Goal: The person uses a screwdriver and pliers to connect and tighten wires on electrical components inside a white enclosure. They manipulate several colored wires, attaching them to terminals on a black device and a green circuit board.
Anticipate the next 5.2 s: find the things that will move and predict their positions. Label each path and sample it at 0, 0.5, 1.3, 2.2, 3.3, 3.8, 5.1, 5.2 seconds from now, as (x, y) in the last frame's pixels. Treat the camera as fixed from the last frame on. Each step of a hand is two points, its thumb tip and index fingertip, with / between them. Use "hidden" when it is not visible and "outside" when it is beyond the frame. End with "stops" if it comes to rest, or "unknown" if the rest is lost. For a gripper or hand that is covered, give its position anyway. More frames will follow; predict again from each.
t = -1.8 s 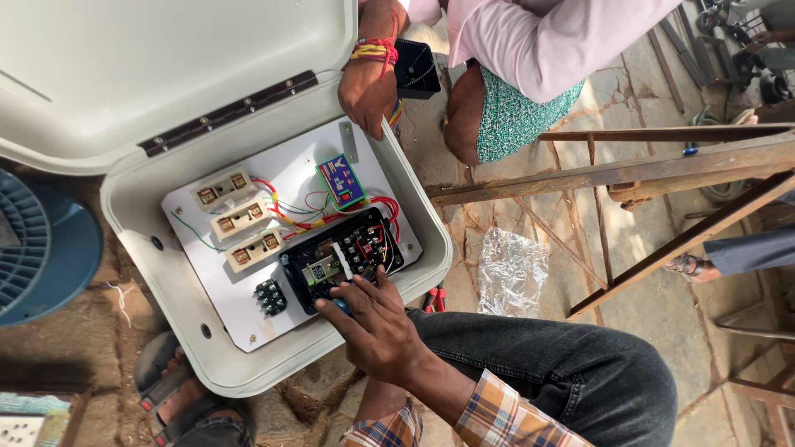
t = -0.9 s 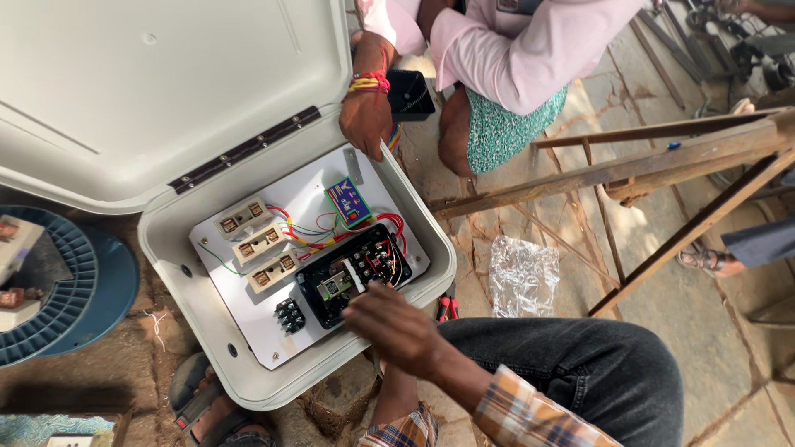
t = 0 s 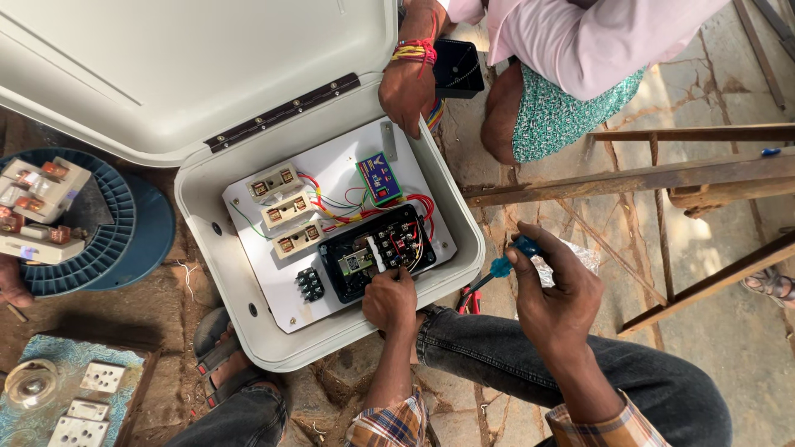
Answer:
blue-handled screwdriver: (496, 269) (459, 242) (368, 285) (368, 285) (525, 205) (535, 251) (483, 255) (483, 255)
left hand: (402, 269)/(397, 275) (401, 268)/(396, 268) (388, 279)/(396, 264) (398, 275)/(393, 264) (404, 273)/(403, 266) (416, 275)/(418, 269) (406, 264)/(399, 258) (405, 265)/(400, 258)
right hand: (510, 251)/(521, 228) (480, 225)/(495, 213) (334, 326)/(314, 310) (351, 327)/(316, 325) (499, 209)/(485, 199) (454, 262)/(452, 256) (420, 274)/(417, 264) (419, 275)/(417, 265)

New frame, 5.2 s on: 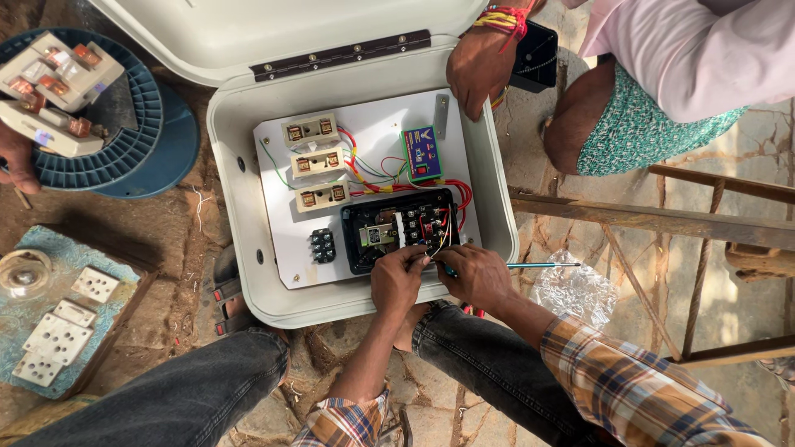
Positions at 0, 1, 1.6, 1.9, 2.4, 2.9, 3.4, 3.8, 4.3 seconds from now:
blue-handled screwdriver: (513, 266) (513, 264) (511, 265) (511, 265) (511, 266) (510, 268) (508, 266) (507, 267) (537, 212)
right hand: (440, 269)/(439, 258) (437, 261)/(442, 258) (432, 263)/(440, 258) (433, 264)/(437, 259) (432, 264)/(437, 260) (428, 265)/(436, 260) (430, 266)/(434, 263) (428, 264)/(433, 261) (522, 219)/(535, 195)

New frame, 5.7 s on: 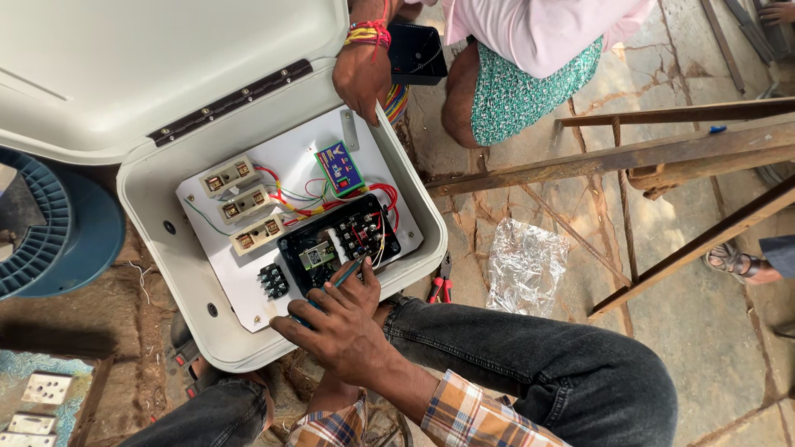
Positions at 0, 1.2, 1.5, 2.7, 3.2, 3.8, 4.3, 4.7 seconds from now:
blue-handled screwdriver: (335, 283) (333, 291) (335, 289) (333, 300) (330, 280) (337, 278) stops
thin white and yellow wires: (381, 242) (384, 251) (384, 250) (391, 256) (395, 253) (396, 247) (392, 250) (389, 247)
left hand: (360, 291)/(351, 262) (396, 297)/(356, 262) (388, 284)/(351, 266) (357, 295)/(367, 274) (327, 267)/(325, 287) (330, 300)/(327, 282) (345, 285)/(334, 284) (343, 294)/(334, 280)
right hand: (294, 333)/(275, 321) (302, 314)/(273, 298) (303, 323)/(276, 305) (309, 326)/(283, 315) (354, 279)/(348, 271) (354, 261)/(342, 266) (358, 261)/(346, 261) (355, 257)/(343, 255)

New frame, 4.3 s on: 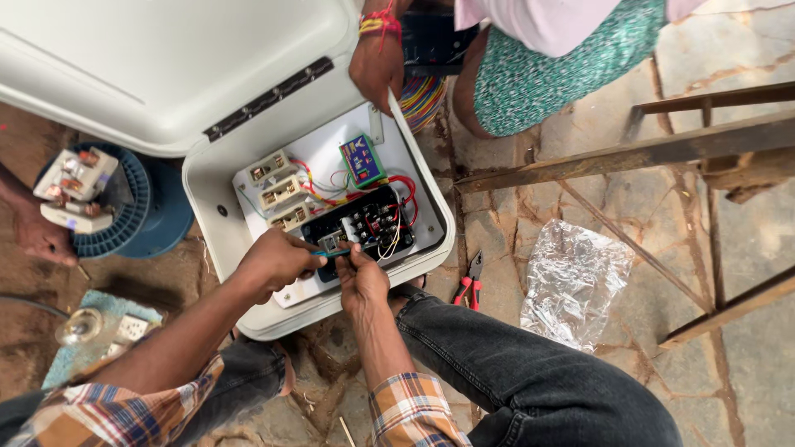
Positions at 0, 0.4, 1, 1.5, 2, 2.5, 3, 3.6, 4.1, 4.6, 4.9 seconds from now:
blue-handled screwdriver: (323, 253) (320, 254) (242, 255) (212, 258) (163, 262) (153, 268) (271, 279) (305, 271) (303, 273) (313, 267) (318, 263)
thin white and yellow wires: (394, 237) (391, 233) (392, 214) (392, 208) (392, 221) (397, 224) (388, 222) (391, 219) (392, 218) (396, 217) (398, 214)
left hand: (325, 261)/(320, 260) (317, 268)/(313, 254) (219, 278)/(239, 248) (167, 299)/(193, 262) (132, 290)/(148, 277) (133, 305)/(131, 297) (245, 299)/(250, 294) (300, 287)/(305, 263) (297, 285)/(305, 263) (297, 277)/(317, 261) (296, 280)/(309, 260)
right hand: (359, 245)/(349, 243) (357, 241)/(347, 238) (356, 262)/(375, 244) (366, 251)/(379, 238) (371, 259)/(373, 257) (375, 261)/(377, 260) (375, 247)/(376, 239) (375, 247)/(368, 237) (375, 245)/(377, 238) stops

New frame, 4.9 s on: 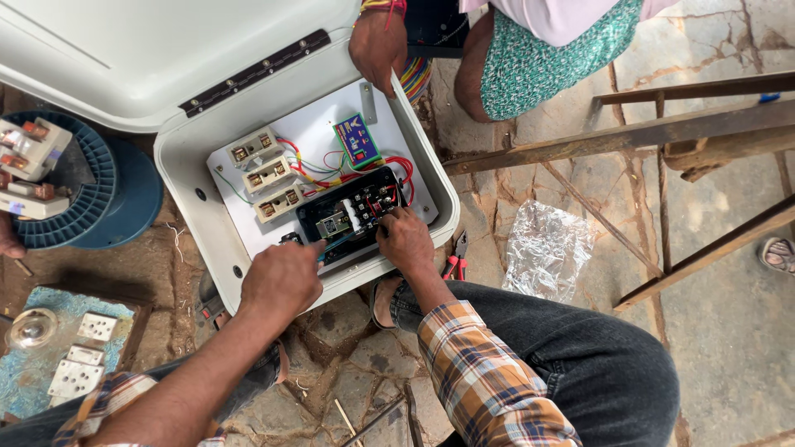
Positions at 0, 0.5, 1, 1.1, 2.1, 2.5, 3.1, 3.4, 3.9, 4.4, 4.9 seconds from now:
left hand: (306, 267)/(316, 248) (307, 258)/(293, 260) (307, 259)/(292, 261) (307, 257)/(286, 269) (304, 255)/(291, 269) (313, 268)/(293, 280) (318, 265)/(312, 279) (320, 273)/(312, 264) (313, 269)/(314, 256) (313, 268)/(311, 261) (311, 265)/(306, 257)

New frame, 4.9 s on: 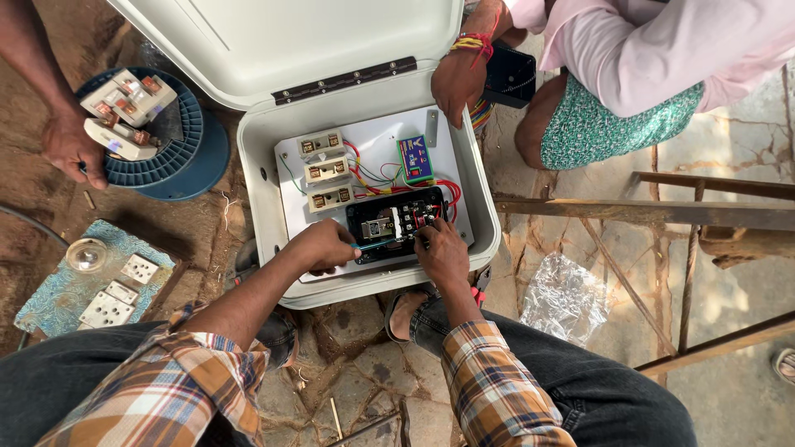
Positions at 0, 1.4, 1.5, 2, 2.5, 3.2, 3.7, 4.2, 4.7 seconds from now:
blue-handled screwdriver: (364, 248) (372, 258) (374, 255) (388, 255) (334, 276) (301, 261) (296, 253) stops
thin white and yellow wires: (440, 214) (437, 241) (437, 241) (437, 241) (438, 235) (445, 237) (441, 245) (436, 253) (431, 262)
white hinged electrical enclosure: (368, 187) (365, 198) (369, 194) (368, 197) (359, 216) stops
left hand: (358, 255)/(352, 248) (365, 266)/(361, 256) (365, 260)/(362, 254) (365, 272)/(366, 272) (314, 297)/(319, 274) (263, 276)/(271, 266) (261, 277)/(261, 260) (268, 276)/(268, 255) (262, 275)/(265, 250)
right hand: (416, 242)/(418, 235) (480, 227)/(509, 226) (483, 228)/(499, 221) (486, 236)/(495, 225) (392, 263)/(411, 260) (398, 253)/(406, 251) (403, 249)/(414, 247) (399, 264)/(399, 226) (408, 255)/(400, 240)

